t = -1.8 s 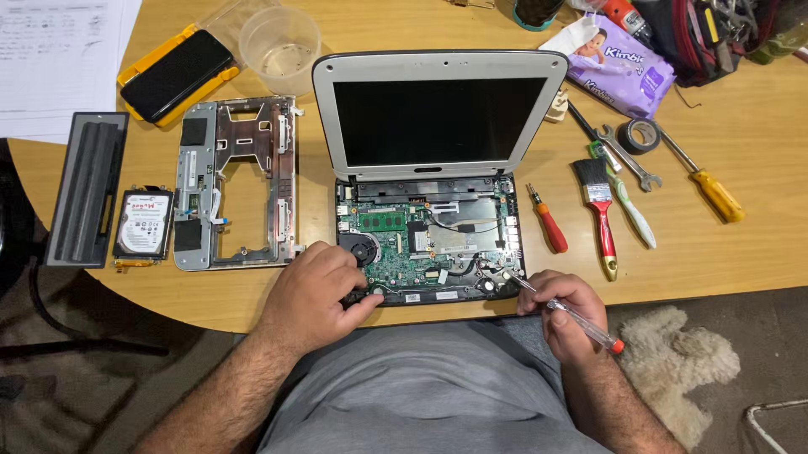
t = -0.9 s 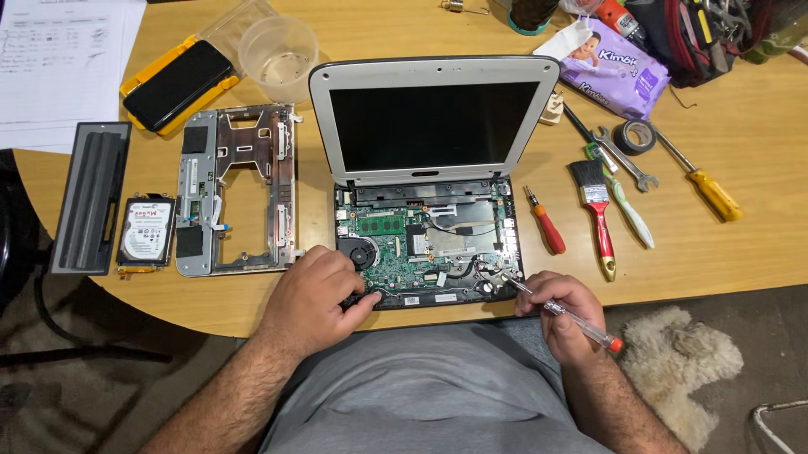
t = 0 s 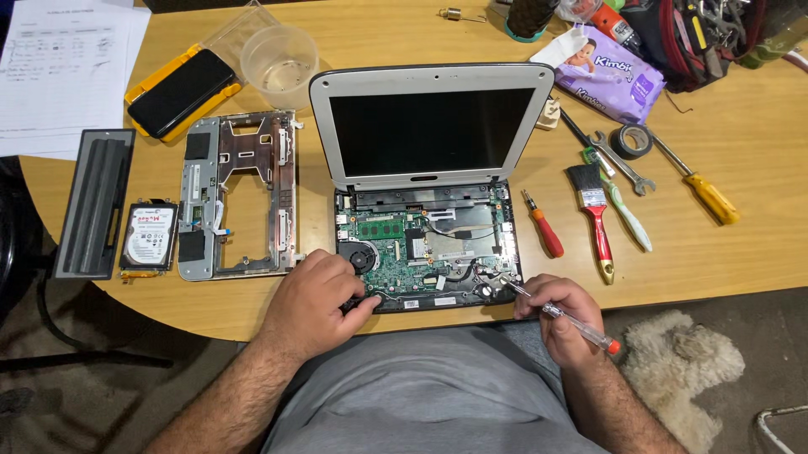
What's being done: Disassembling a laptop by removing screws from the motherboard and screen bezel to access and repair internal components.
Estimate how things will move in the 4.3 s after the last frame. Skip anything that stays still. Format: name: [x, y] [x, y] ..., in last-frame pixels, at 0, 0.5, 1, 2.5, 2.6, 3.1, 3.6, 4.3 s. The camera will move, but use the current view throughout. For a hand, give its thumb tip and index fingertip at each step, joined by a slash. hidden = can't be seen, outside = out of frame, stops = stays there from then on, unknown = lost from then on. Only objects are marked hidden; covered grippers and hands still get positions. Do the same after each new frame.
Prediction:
clear screwdriver with red cap: [566, 318] [565, 316] [571, 320] [561, 203] [561, 203] hidden hidden hidden
red and orange screwdriver: [544, 227] [544, 227] [544, 227] [546, 230] [558, 225] [556, 171] [518, 178] [511, 178]
left hand: [374, 297]/[357, 297] [374, 297]/[357, 297] [382, 316]/[361, 302] [385, 310]/[358, 298] [384, 307]/[360, 297] [378, 297]/[360, 295] stops
right hand: [562, 324]/[531, 304] [563, 324]/[530, 305] [553, 319]/[530, 308] [546, 246]/[561, 231] [555, 239]/[572, 227] [558, 177]/[583, 150] [513, 186]/[536, 165] [513, 185]/[527, 164]

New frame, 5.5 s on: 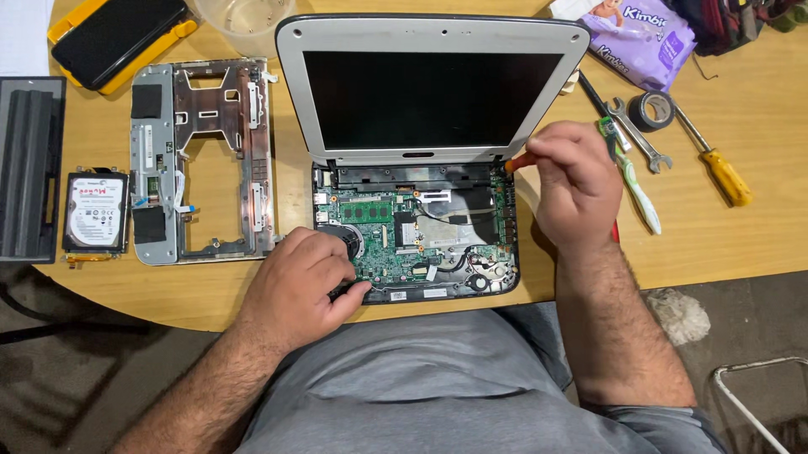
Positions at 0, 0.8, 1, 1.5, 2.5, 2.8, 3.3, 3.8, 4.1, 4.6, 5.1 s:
red and orange screwdriver: [525, 160] [524, 163] [529, 156] [522, 165] [529, 160] [529, 160] [528, 162] [532, 160] [524, 167] [537, 171] [592, 157]
right hand: [537, 152]/[528, 140] [529, 159]/[536, 146] [546, 151]/[539, 134] [529, 166]/[537, 145] [539, 158]/[541, 137] [529, 161]/[534, 145] [528, 162]/[540, 141] [529, 160]/[541, 138] [523, 159]/[531, 146] [545, 157]/[558, 155] [602, 164]/[611, 177]

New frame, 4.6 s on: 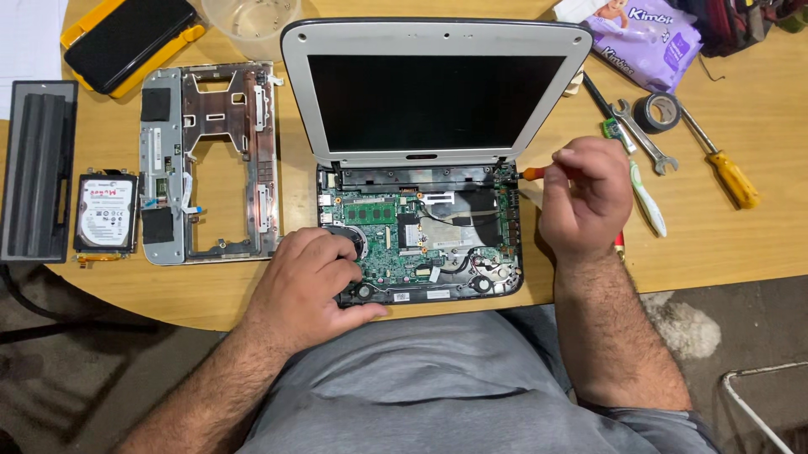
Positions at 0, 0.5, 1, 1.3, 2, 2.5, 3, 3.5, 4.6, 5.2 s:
red and orange screwdriver: [540, 173] [596, 159] [553, 172] [545, 162] [545, 191] [546, 224] [477, 282] [548, 252] [571, 242] [606, 238]
left hand: [384, 303]/[357, 280] [384, 324]/[354, 283] [385, 305]/[356, 281] [382, 302]/[357, 280] [382, 302]/[354, 280] [385, 296]/[371, 266] [411, 286]/[415, 274] [286, 201]/[308, 180] [347, 23]/[363, 3] [251, 122]/[268, 84]
right hand: [549, 159]/[561, 157] [606, 166]/[615, 179] [555, 188]/[558, 185] [542, 190]/[549, 175] [537, 190]/[542, 183] [533, 221]/[542, 219] [470, 286]/[484, 283] [534, 252]/[558, 258] [569, 249]/[590, 252] [601, 263]/[618, 263]

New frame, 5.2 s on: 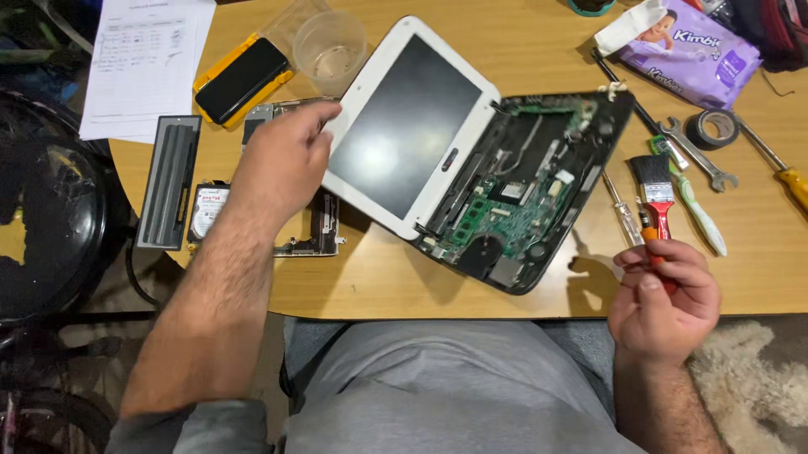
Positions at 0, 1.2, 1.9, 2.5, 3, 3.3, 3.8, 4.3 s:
red and orange screwdriver: [653, 246] [632, 266] [621, 279] [594, 284] [584, 287] [580, 290] [570, 288] [574, 286]
left hand: [324, 135]/[338, 107] [450, 296]/[455, 256] [433, 292]/[428, 265] [431, 286]/[428, 263] [431, 286]/[427, 264] [431, 286]/[427, 264] [432, 286]/[427, 265] [475, 301]/[483, 268]
right hand: [648, 272]/[666, 271] [623, 285]/[647, 281] [625, 283]/[659, 260] [580, 289]/[603, 275] [575, 291]/[593, 277] [582, 306]/[585, 284] [597, 311]/[568, 293] [592, 306]/[591, 291]

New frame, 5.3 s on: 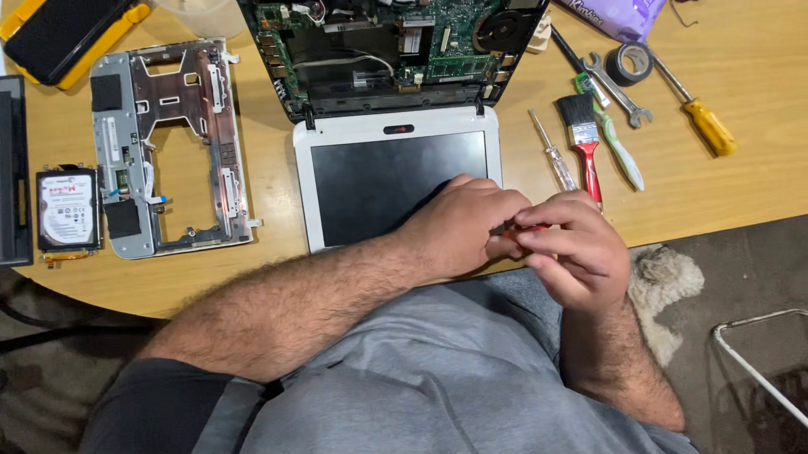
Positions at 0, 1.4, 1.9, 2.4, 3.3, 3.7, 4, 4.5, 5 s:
red and orange screwdriver: [520, 231] [527, 230] [520, 236] [531, 243] [540, 243] [528, 241] [514, 233] stops
left hand: [525, 253]/[522, 226] [439, 182]/[453, 150] [452, 201]/[456, 183] [455, 214]/[455, 194] [452, 225]/[452, 202] stops
right hand: [525, 250]/[519, 235] [528, 236]/[535, 218] [521, 250]/[532, 231] [507, 242]/[526, 225] [517, 239]/[542, 225] [508, 240]/[535, 221] [505, 245]/[516, 241] [509, 249]/[526, 244] [513, 241]/[527, 234]

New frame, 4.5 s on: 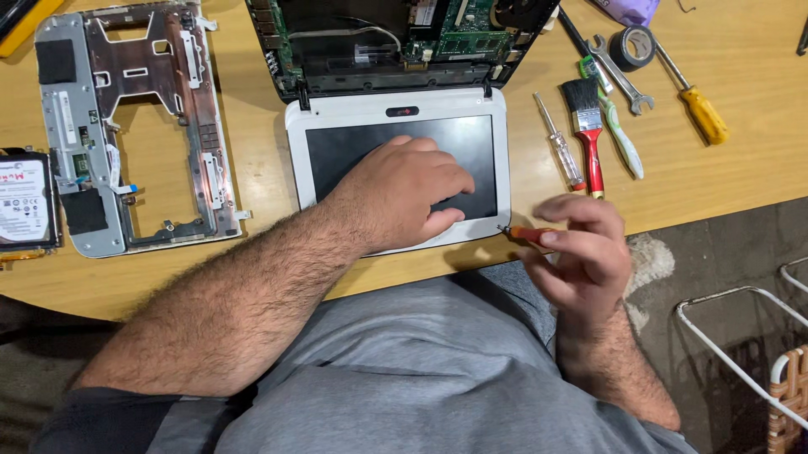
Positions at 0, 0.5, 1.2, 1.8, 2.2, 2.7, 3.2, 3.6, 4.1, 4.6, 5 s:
red and orange screwdriver: [532, 235] [528, 229] [558, 238] [556, 228] [556, 195] hidden hidden hidden hidden [738, 198] [594, 128]
left hand: [463, 219]/[463, 192] [463, 218]/[458, 194] [472, 246]/[484, 211] [477, 227]/[466, 224] [321, 132]/[322, 123] [502, 265]/[513, 261] [509, 241]/[523, 241] [498, 262]/[498, 234] [417, 183]/[423, 172] [422, 197]/[426, 187] [420, 195]/[420, 181]
right hand: [524, 243]/[544, 238] [527, 234]/[544, 227] [553, 245]/[587, 241] [560, 227]/[603, 228] [564, 192]/[598, 185] [501, 274]/[505, 271] [510, 241]/[505, 237] [521, 234]/[518, 224] [619, 188]/[615, 182] [722, 207]/[761, 169] [597, 128]/[620, 98]

